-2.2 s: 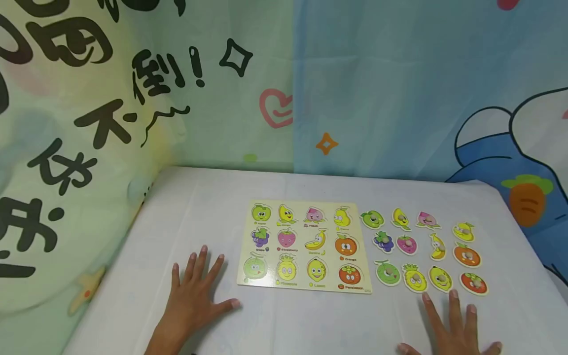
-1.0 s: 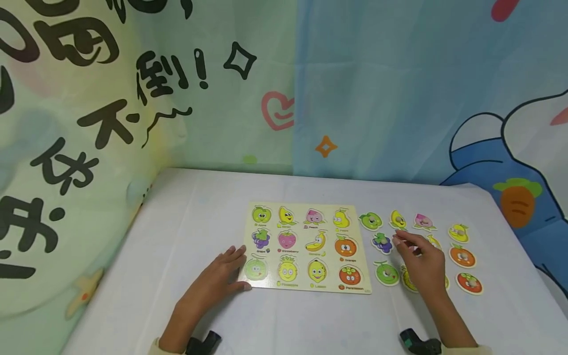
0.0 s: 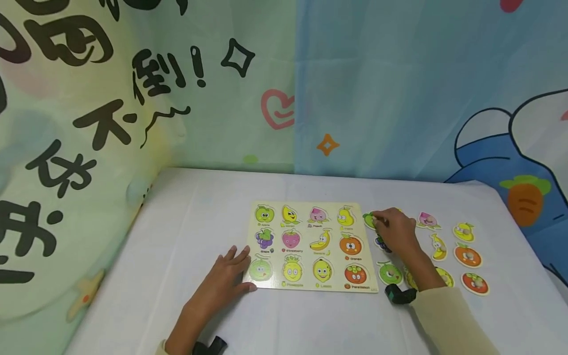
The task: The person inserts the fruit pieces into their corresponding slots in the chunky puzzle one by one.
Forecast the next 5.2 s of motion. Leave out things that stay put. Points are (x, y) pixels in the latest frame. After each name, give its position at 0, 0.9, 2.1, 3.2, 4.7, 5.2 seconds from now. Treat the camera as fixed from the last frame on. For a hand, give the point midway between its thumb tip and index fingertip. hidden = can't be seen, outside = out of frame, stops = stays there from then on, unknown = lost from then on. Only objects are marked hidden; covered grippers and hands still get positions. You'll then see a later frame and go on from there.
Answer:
green apple puzzle piece: (371, 220) (338, 206) (267, 209) (263, 213) stops
right hand: (382, 215) (349, 204) (281, 207) (278, 207) (413, 207) (409, 214)

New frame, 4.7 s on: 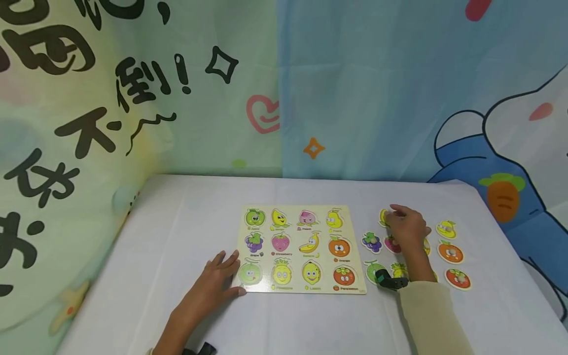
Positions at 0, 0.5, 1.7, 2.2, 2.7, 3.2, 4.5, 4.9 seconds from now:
yellow mango puzzle piece: (385, 217) (385, 216) (323, 202) (302, 208) (288, 211) (282, 214) stops
right hand: (397, 206) (394, 213) (333, 199) (315, 205) (301, 209) (294, 212) (289, 215) (300, 205)

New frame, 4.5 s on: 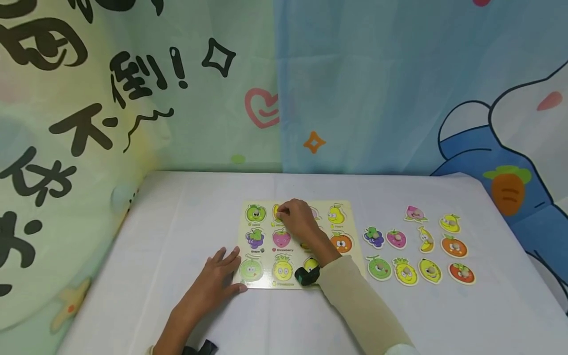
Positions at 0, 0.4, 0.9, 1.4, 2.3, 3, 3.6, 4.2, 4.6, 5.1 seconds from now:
pink peach puzzle piece: (415, 214) (415, 214) (415, 214) (415, 214) (414, 212) (402, 206) (376, 199) (341, 200) (319, 205) (316, 207)
right hand: (289, 211) (300, 201) (349, 190) (381, 194) (426, 207) (410, 201) (386, 196) (350, 198) (330, 204) (327, 207)

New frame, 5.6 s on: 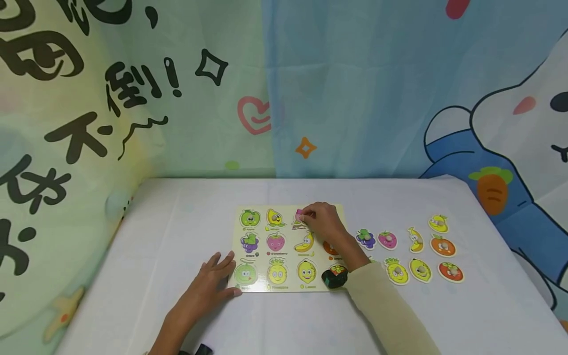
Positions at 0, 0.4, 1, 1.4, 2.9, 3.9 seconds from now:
right hand: (311, 214) (309, 214) (310, 215) (310, 215) (358, 207) (444, 209)

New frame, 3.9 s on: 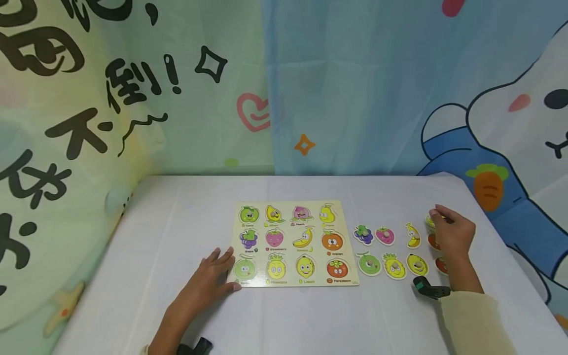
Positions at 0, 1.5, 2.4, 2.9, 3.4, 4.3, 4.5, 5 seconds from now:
yellow pear puzzle piece: (431, 221) (431, 218) (413, 204) (394, 204) (381, 205) (350, 208) (341, 208) (328, 211)
right hand: (441, 206) (442, 213) (423, 200) (405, 200) (392, 200) (359, 203) (352, 204) (339, 209)

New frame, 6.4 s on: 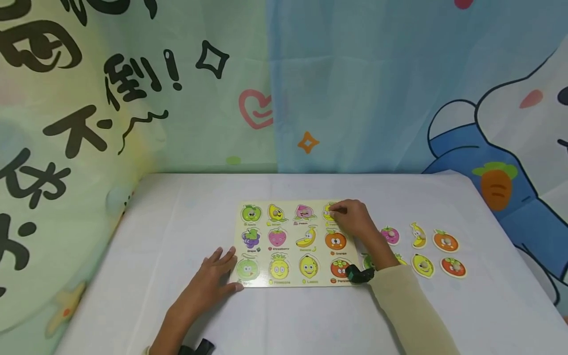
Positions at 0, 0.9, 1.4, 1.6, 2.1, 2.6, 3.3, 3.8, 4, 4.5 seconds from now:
purple grape puzzle piece: (367, 235) (367, 235) (367, 235) (367, 235) (366, 232) (365, 228) (333, 223) (303, 225) (292, 229) (265, 231)
right hand: (340, 210) (366, 206) (383, 222) (382, 224) (376, 230) (376, 226) (343, 219) (315, 222) (304, 225) (278, 227)

